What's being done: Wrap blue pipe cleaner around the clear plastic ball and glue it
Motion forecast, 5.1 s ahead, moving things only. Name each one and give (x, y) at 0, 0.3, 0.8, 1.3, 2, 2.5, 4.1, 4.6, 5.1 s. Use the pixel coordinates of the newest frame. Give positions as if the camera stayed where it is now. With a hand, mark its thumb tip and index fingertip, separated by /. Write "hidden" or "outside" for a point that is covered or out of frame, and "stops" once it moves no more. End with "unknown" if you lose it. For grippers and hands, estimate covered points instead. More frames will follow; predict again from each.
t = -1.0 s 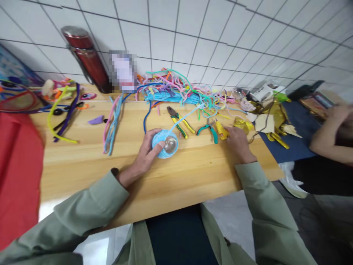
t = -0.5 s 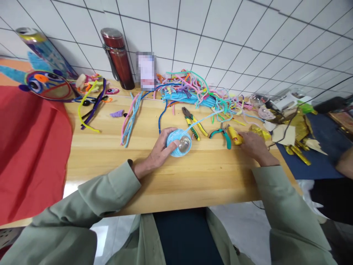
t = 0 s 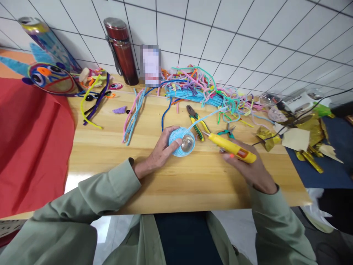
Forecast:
yellow hot glue gun: (228, 143) (213, 149) (208, 150) (208, 151) (208, 151) (208, 151) hidden hidden (213, 149)

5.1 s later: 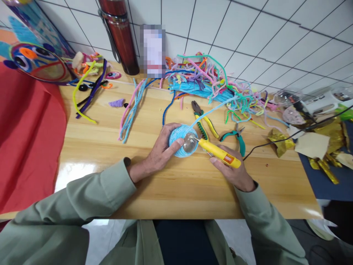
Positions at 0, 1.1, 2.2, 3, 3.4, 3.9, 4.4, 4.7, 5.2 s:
yellow hot glue gun: (219, 153) (219, 155) (205, 162) (204, 161) (205, 163) (203, 163) (204, 165) stops
left hand: (182, 140)/(181, 127) (180, 141)/(177, 127) (179, 144)/(175, 127) stops
right hand: (209, 157)/(211, 159) (210, 157)/(213, 157) (207, 164)/(203, 163) (205, 165)/(202, 161) stops

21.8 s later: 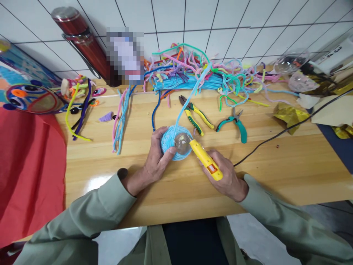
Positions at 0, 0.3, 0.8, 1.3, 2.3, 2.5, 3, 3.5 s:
yellow hot glue gun: (206, 160) (203, 164) (207, 158) (207, 160) (215, 145) (215, 142) (211, 143) (210, 142)
right hand: (204, 163)/(203, 163) (202, 165)/(199, 165) (203, 162)/(203, 163) (203, 163)/(204, 165) (208, 154)/(204, 156) (212, 148)/(205, 154) (210, 148)/(203, 157) (211, 147)/(204, 157)

